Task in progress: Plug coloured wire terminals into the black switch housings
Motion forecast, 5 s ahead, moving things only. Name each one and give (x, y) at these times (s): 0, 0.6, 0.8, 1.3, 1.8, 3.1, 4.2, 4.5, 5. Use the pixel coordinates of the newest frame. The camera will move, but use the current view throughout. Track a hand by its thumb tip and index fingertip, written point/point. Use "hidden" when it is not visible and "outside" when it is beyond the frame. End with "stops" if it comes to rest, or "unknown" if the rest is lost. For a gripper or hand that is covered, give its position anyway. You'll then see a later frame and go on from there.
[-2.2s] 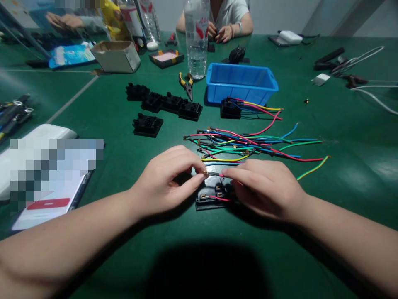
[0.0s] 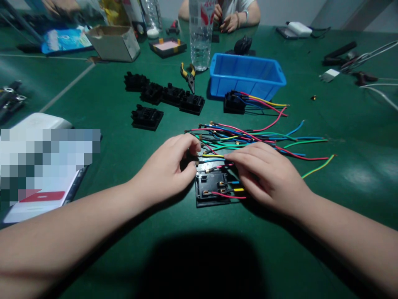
left hand: (193, 162)/(198, 157) (195, 165)/(199, 158) (197, 164)/(200, 160) (201, 162)/(200, 161) (201, 161)/(201, 159) (205, 164)/(211, 155) (206, 165)/(211, 154) (206, 164)/(209, 152) (203, 166)/(208, 156)
right hand: (240, 171)/(223, 163) (235, 168)/(230, 170) (235, 168)/(230, 170) (235, 168)/(232, 173) (230, 182)/(227, 178) (230, 171)/(224, 156) (231, 168)/(225, 161) (233, 167)/(224, 159) (234, 167)/(227, 165)

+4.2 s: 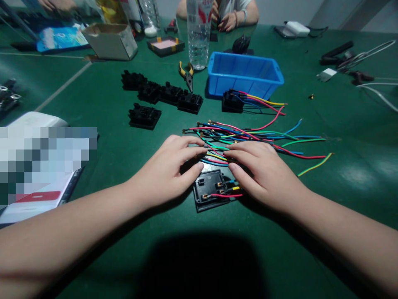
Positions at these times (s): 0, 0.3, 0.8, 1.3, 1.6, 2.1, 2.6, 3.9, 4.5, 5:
green wire with brass terminal: (220, 148) (220, 148) (220, 148) (220, 153) (220, 156) (224, 157) (224, 160) (217, 172) (214, 174) (213, 175)
left hand: (204, 164)/(209, 153) (203, 163)/(207, 151) (201, 165)/(206, 154) (202, 159)/(206, 150) (199, 156)/(203, 149) (204, 160)/(204, 156) (205, 164)/(206, 162) (201, 175)/(207, 175) (198, 178)/(206, 178) (197, 179)/(206, 177)
right hand: (229, 166)/(223, 160) (231, 166)/(222, 158) (232, 166)/(225, 164) (232, 166)/(224, 163) (233, 168)/(224, 164) (238, 169)/(238, 176) (239, 170)/(242, 180) (237, 176)/(220, 175) (234, 185)/(217, 181) (233, 186)/(218, 182)

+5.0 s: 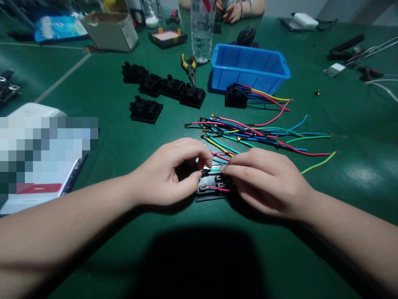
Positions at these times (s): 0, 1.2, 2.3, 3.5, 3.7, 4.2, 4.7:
left hand: (199, 173)/(209, 172) (198, 168)/(205, 170) (202, 173)/(208, 171) (211, 167)/(212, 167) (210, 167)/(214, 169) (213, 167)/(211, 171) (216, 168)/(213, 172)

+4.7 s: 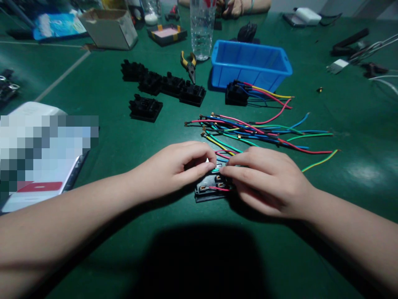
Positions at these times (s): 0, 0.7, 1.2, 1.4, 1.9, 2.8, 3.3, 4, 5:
black switch housing with coloured wires: (211, 183) (211, 183) (211, 183) (211, 183) (211, 183) (213, 179) (214, 177) (214, 176) (214, 171)
left hand: (216, 166)/(213, 171) (216, 166)/(213, 171) (211, 161)/(216, 164) (211, 162)/(217, 164) (210, 162)/(219, 155) (204, 168)/(215, 160) (202, 172)/(211, 164) (204, 171)/(212, 163) (213, 174)/(219, 152)
right hand: (236, 182)/(222, 177) (237, 181)/(222, 178) (236, 182)/(221, 178) (236, 182)/(221, 178) (236, 182)/(222, 179) (237, 179)/(222, 174) (226, 188)/(221, 165) (225, 186)/(225, 170) (231, 180)/(223, 169)

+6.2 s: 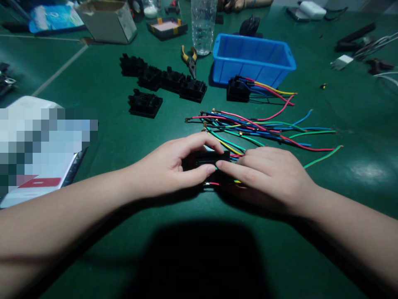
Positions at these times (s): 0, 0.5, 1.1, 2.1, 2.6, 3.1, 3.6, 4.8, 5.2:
black switch housing with coloured wires: (213, 169) (213, 169) (213, 170) (209, 167) (208, 165) (208, 165) (208, 165) (207, 161) (207, 161)
green wire with brass terminal: (217, 168) (215, 168) (216, 168) (215, 165) (221, 167) (221, 166) (221, 164) (221, 157) (221, 159)
left hand: (216, 170)/(223, 154) (208, 171)/(222, 155) (207, 169)/(221, 152) (196, 165)/(214, 151) (194, 166)/(213, 150) (195, 165)/(213, 149) (196, 165)/(213, 150) (199, 162)/(212, 147) (199, 162)/(212, 146)
right hand: (230, 178)/(217, 167) (231, 179)/(215, 168) (230, 179)/(217, 167) (231, 178)/(210, 165) (233, 177)/(208, 171) (233, 178)/(209, 171) (230, 179)/(208, 167) (232, 177)/(213, 162) (232, 176)/(209, 162)

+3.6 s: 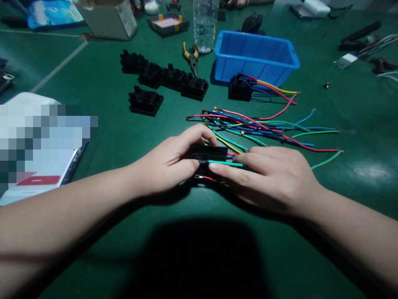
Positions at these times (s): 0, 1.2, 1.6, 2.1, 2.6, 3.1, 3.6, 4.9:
black switch housing with coloured wires: (210, 164) (208, 160) (208, 160) (208, 160) (211, 160) (212, 160) (212, 160) (206, 148)
green wire with brass terminal: (223, 164) (223, 156) (223, 158) (219, 158) (221, 156) (221, 156) (222, 155) (222, 146)
left hand: (198, 164)/(215, 149) (201, 161)/(214, 145) (201, 160)/(214, 145) (196, 160)/(212, 146) (201, 159)/(214, 147) (205, 156)/(215, 145) (210, 168)/(222, 150) (194, 143)/(206, 134)
right hand: (232, 179)/(209, 166) (234, 176)/(215, 161) (233, 176)/(211, 161) (232, 174)/(222, 152) (234, 173)/(223, 153) (235, 173)/(223, 153) (236, 171)/(222, 151) (239, 165)/(228, 149)

